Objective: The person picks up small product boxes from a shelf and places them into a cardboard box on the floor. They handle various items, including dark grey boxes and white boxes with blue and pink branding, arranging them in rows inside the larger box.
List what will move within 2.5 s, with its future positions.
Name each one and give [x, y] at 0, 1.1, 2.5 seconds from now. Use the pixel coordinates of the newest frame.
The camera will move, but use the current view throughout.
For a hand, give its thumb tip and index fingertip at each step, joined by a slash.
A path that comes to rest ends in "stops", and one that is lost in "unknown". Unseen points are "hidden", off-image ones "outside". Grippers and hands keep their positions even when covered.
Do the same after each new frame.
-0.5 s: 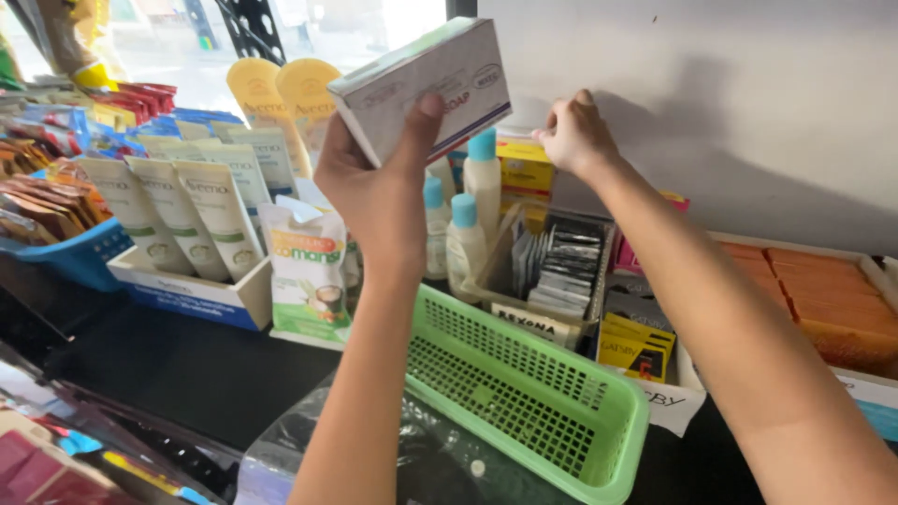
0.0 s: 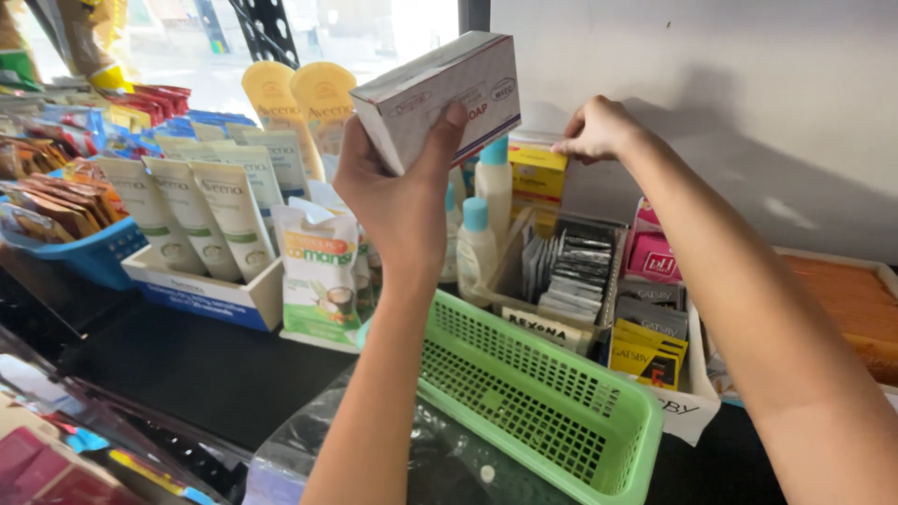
white soap box with red lettering: [438, 102] [443, 105] outside
white soap box with red lettering: [537, 139] [564, 145] outside
left hand: [454, 113]/[419, 107] [464, 119]/[423, 116] outside
right hand: [553, 152]/[568, 147] [587, 139]/[596, 123] unknown

